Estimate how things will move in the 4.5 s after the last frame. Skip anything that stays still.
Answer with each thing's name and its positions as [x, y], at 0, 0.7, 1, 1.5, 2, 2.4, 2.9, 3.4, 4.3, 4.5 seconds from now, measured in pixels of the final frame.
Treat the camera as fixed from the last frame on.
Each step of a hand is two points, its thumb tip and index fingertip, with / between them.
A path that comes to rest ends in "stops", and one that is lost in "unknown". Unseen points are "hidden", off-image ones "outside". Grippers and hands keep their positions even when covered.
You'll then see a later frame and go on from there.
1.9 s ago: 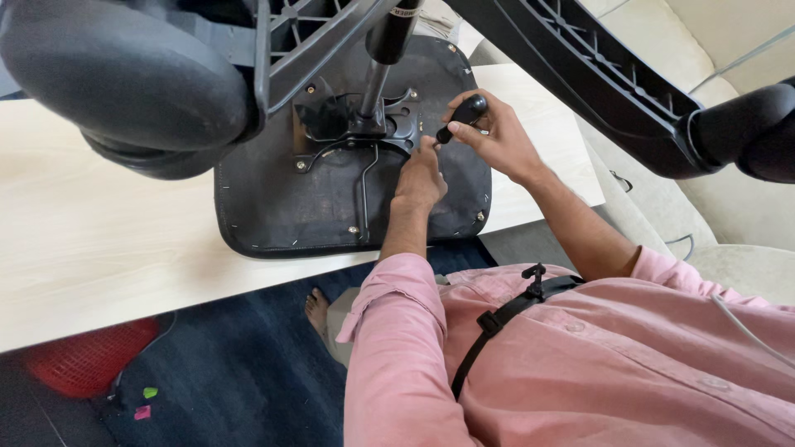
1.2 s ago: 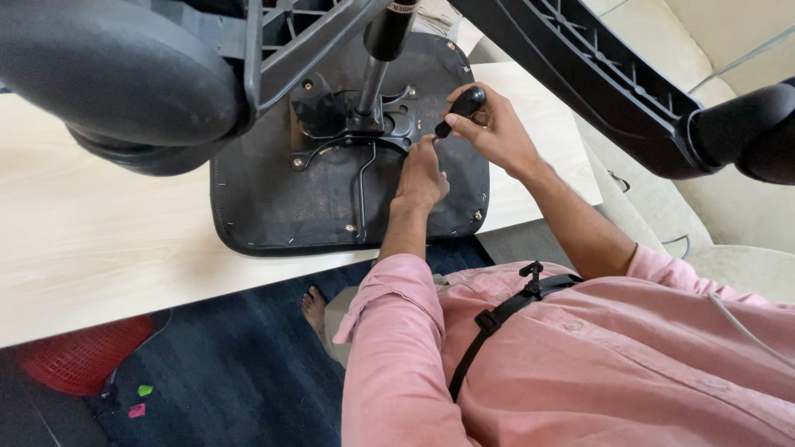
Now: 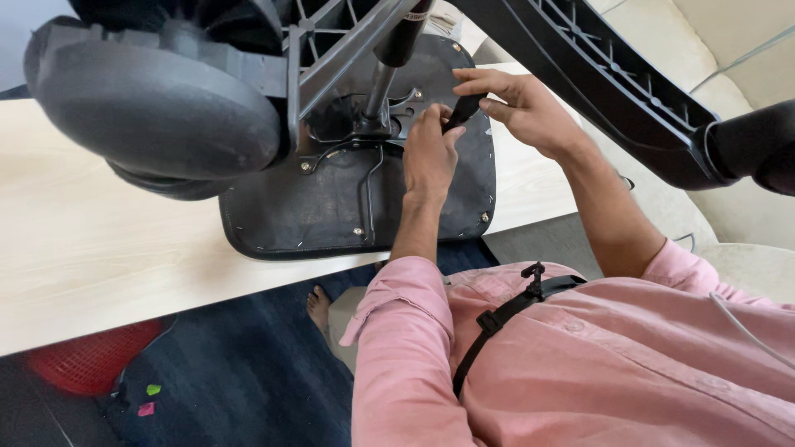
black-handled screwdriver: [458, 115] [463, 121] [444, 132] [429, 140] [430, 139] [428, 140] [423, 139] [436, 137] [428, 136] [428, 136]
left hand: [460, 127]/[447, 115] [481, 128]/[461, 109] [452, 137]/[449, 121] [434, 149]/[431, 131] [435, 147]/[435, 133] [444, 144]/[429, 124] [438, 148]/[424, 136] [442, 147]/[431, 134] [445, 151]/[432, 134] [443, 144]/[436, 125]
right hand: [480, 109]/[458, 96] [469, 102]/[478, 94] [449, 123]/[442, 104] [432, 134]/[433, 110] [433, 135]/[436, 111] [435, 142]/[436, 119] [430, 149]/[419, 108] [433, 145]/[423, 128] [431, 141]/[429, 114] [436, 134]/[434, 106]

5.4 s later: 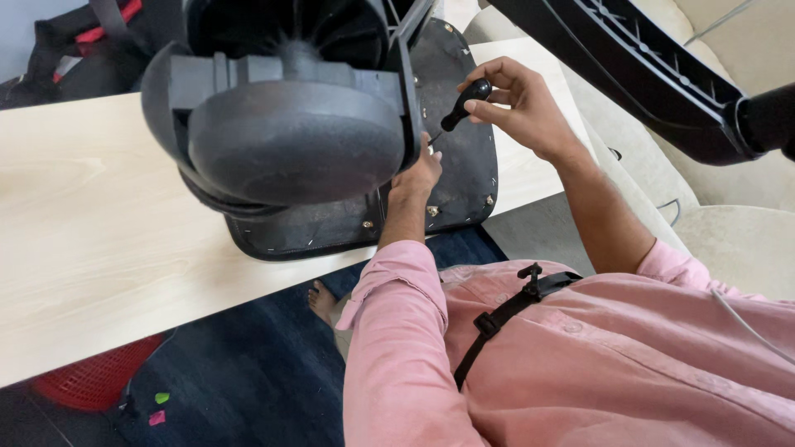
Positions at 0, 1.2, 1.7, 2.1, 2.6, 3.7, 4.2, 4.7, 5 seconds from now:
black-handled screwdriver: [456, 114] [476, 108] [471, 108] [470, 107] [457, 109] [457, 114] [462, 123] [445, 115] [447, 109]
left hand: [440, 154]/[425, 137] [424, 148]/[423, 145] [426, 150]/[424, 151] [424, 153]/[427, 152] [461, 123]/[451, 120] [458, 126]/[456, 107] [466, 128]/[449, 125] [459, 122]/[438, 117] [452, 116]/[450, 97]
right hand: [470, 108]/[471, 82] [489, 102]/[491, 75] [491, 95]/[492, 70] [489, 91]/[491, 67] [473, 111]/[476, 69] [477, 116]/[473, 87] [461, 92]/[454, 87] [458, 96]/[466, 93] [464, 88]/[469, 87]

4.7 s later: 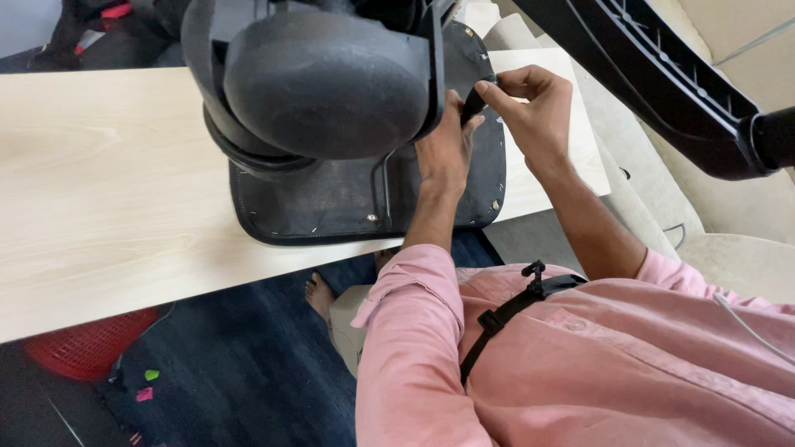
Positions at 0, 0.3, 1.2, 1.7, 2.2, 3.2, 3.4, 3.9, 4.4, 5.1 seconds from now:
black-handled screwdriver: [471, 108] [473, 102] [472, 106] [484, 101] [482, 105] [484, 113] [483, 115] [489, 141] [485, 167] [463, 184]
left hand: [483, 116]/[463, 111] [478, 110]/[476, 91] [488, 118]/[469, 105] [491, 125]/[473, 119] [498, 114]/[482, 90] [502, 124]/[488, 102] [501, 121]/[488, 106] [503, 142]/[499, 133] [492, 177]/[474, 159] [485, 180]/[479, 161]
right hand: [486, 89]/[494, 86] [492, 82]/[496, 81] [489, 95]/[478, 74] [484, 101]/[481, 83] [494, 95]/[492, 71] [514, 109]/[482, 100] [496, 107]/[504, 93] [500, 134]/[485, 110] [504, 171]/[482, 160] [491, 181]/[499, 161]

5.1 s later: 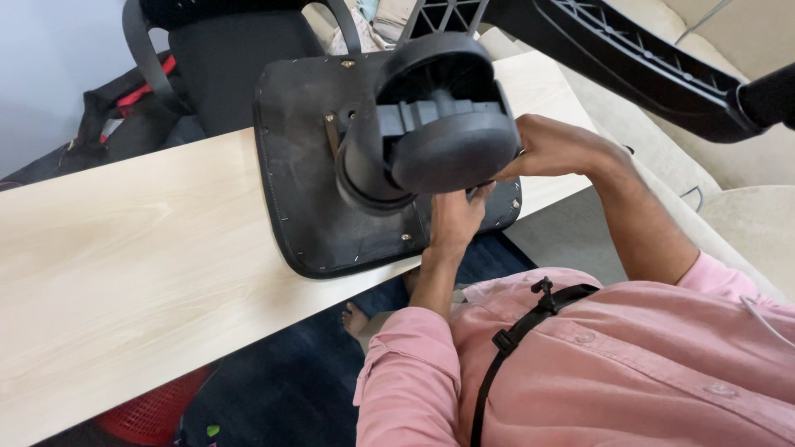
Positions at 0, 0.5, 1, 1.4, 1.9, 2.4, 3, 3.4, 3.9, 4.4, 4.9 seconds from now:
black-handled screwdriver: [473, 190] [463, 186] [456, 187] [460, 191] [457, 189] [456, 198] [459, 200] [454, 198] stops
left hand: [494, 183]/[484, 166] [466, 190]/[463, 175] [477, 199]/[456, 171] [476, 200]/[458, 179] [470, 199]/[457, 174] [465, 197]/[453, 178] [469, 208]/[452, 186] [460, 201]/[449, 180] [465, 201]/[449, 185] [467, 209]/[447, 191] [472, 207]/[449, 197]
right hand: [500, 182]/[503, 163] [468, 187]/[463, 164] [465, 185]/[460, 167] [476, 196]/[475, 173] [471, 197]/[466, 168] [471, 212]/[454, 192] [464, 210]/[455, 191] [465, 212]/[451, 191] [457, 212]/[445, 193] [461, 213]/[453, 195] [463, 208]/[456, 189]

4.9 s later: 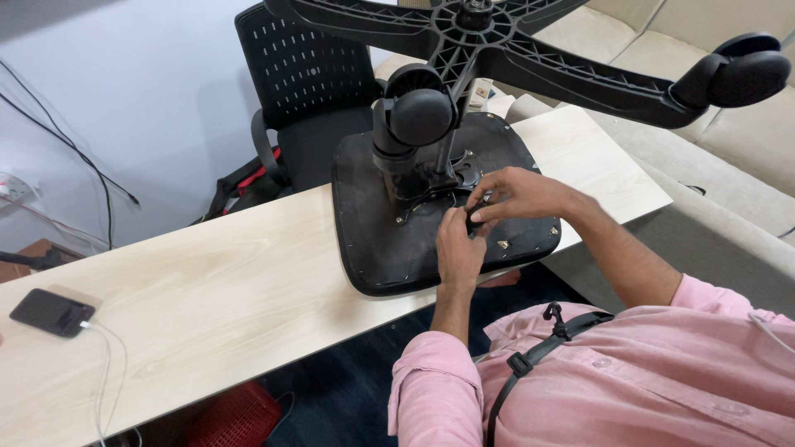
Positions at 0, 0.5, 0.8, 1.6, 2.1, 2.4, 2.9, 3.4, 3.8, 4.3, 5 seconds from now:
left hand: [493, 222]/[473, 217] [491, 216]/[473, 202] [490, 222]/[474, 209] [494, 219]/[478, 198] [499, 222]/[471, 195] [499, 222]/[473, 191] [498, 218]/[461, 189] [492, 219]/[462, 185] stops
right hand: [481, 220]/[476, 208] [482, 232]/[468, 212] [487, 227]/[478, 207] [486, 222]/[470, 206] [489, 217]/[482, 201] [486, 214]/[474, 202] [485, 206]/[485, 197] [485, 218]/[469, 199] [482, 219]/[466, 204] [485, 210]/[481, 196] [484, 209]/[481, 192]

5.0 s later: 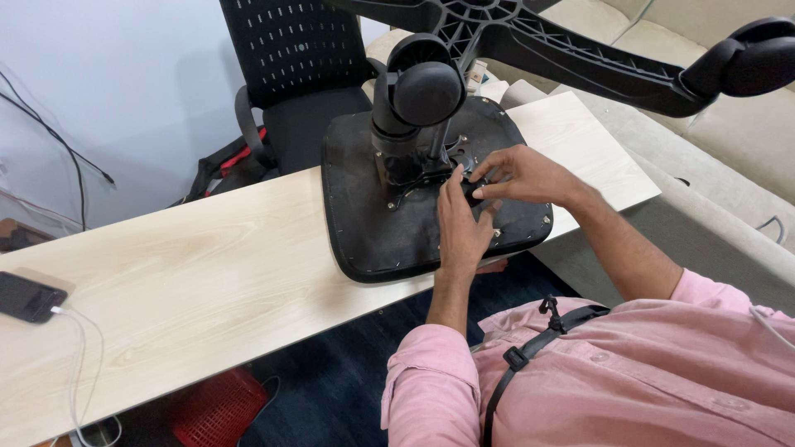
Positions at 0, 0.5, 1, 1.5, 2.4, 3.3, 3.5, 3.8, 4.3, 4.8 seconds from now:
left hand: [494, 205]/[459, 168] [485, 203]/[464, 169] [487, 202]/[460, 162] [484, 199]/[458, 168] [479, 196]/[453, 162] [488, 195]/[448, 158] [476, 192]/[448, 158] [477, 193]/[445, 157] [479, 193]/[453, 156] [488, 196]/[452, 157]
right hand: [482, 197]/[478, 178] [480, 203]/[471, 183] [479, 196]/[469, 181] [475, 196]/[469, 181] [473, 194]/[461, 170] [476, 187]/[471, 172] [472, 191]/[460, 172] [473, 189]/[467, 168] [474, 186]/[462, 174] [475, 183]/[470, 170]

